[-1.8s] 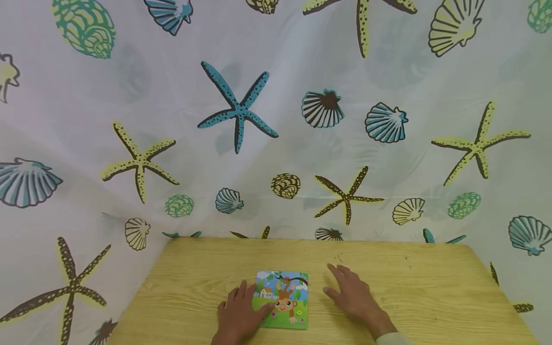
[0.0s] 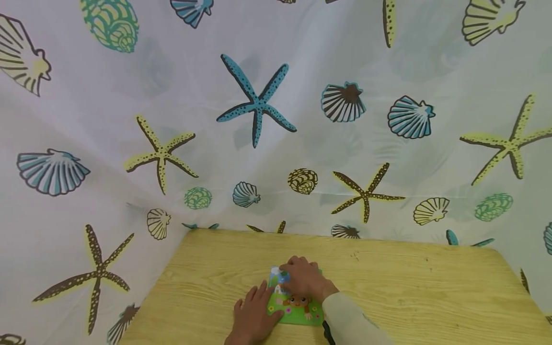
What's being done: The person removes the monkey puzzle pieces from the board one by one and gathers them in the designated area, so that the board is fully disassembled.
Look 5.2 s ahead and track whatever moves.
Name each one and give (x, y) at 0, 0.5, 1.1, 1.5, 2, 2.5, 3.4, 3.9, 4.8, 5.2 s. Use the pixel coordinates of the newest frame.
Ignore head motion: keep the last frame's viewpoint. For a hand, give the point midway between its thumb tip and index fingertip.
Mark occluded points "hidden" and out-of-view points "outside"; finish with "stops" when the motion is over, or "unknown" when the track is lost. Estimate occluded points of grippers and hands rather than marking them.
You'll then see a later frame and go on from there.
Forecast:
left hand: (265, 285) (266, 287) (282, 306) stops

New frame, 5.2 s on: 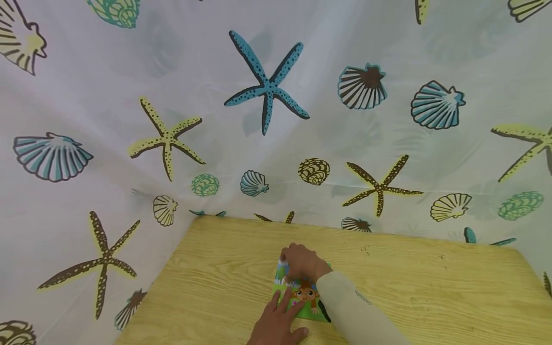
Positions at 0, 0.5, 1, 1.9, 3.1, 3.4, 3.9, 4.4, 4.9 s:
cloud and leaves corner puzzle piece: (282, 266) (282, 266) (282, 266) (282, 266) (288, 266) (289, 266) (299, 270) (335, 277) (351, 278)
right hand: (269, 261) (269, 261) (269, 262) (268, 262) (271, 257) (273, 256) (280, 254) (315, 258) (329, 259)

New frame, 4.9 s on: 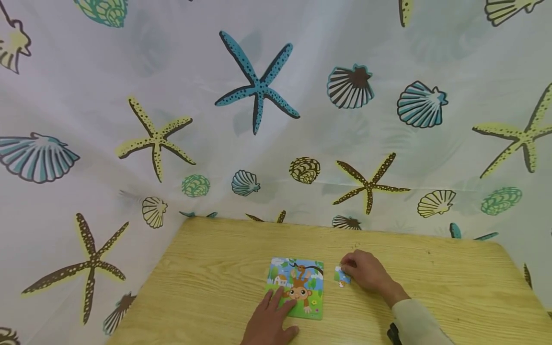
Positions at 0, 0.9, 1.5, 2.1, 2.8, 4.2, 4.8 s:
right hand: (321, 257) (283, 259) (280, 260) (273, 260) stops

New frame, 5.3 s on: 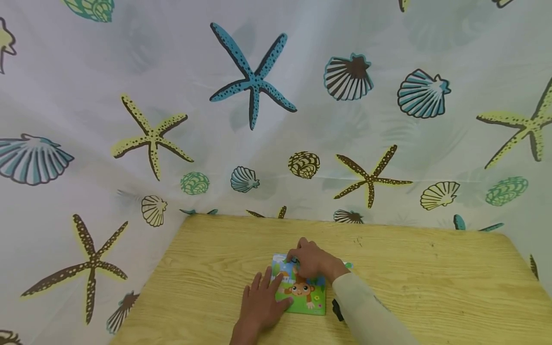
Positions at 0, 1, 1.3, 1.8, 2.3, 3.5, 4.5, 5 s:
monkey tail puzzle piece: (293, 263) (295, 261) (302, 262) (364, 270) (362, 272) (372, 275) stops
tree branch corner puzzle piece: hidden hidden hidden (315, 266) (315, 266) (315, 266) (331, 268) (382, 279)
right hand: (275, 256) (274, 254) (280, 249) (338, 253) (336, 253) (288, 262) (309, 256) (353, 259)

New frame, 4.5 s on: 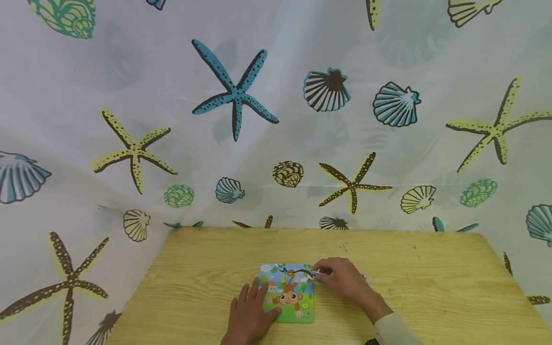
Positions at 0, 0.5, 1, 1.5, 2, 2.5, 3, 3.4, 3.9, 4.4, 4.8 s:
tree branch corner puzzle piece: (317, 274) (367, 283) (380, 283) stops
right hand: (296, 264) (339, 264) (351, 264) (326, 262) (265, 277) (255, 278) (253, 279) (255, 278) (255, 278) (254, 272) (262, 267)

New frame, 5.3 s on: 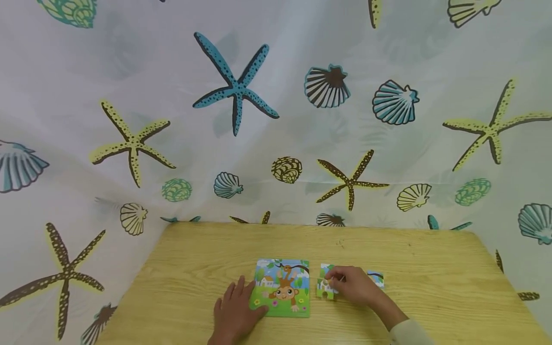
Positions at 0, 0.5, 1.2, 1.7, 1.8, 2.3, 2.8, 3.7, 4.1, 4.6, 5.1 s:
monkey face puzzle piece: (283, 286) (283, 286) (283, 286) (283, 286) (283, 286) (283, 286) (280, 283) (287, 285) (328, 290) (354, 298) (344, 298)
right hand: (307, 269) (309, 275) (309, 277) (276, 276) (269, 277) (263, 272) (265, 272) (270, 260) (302, 264) (328, 276) (312, 278)

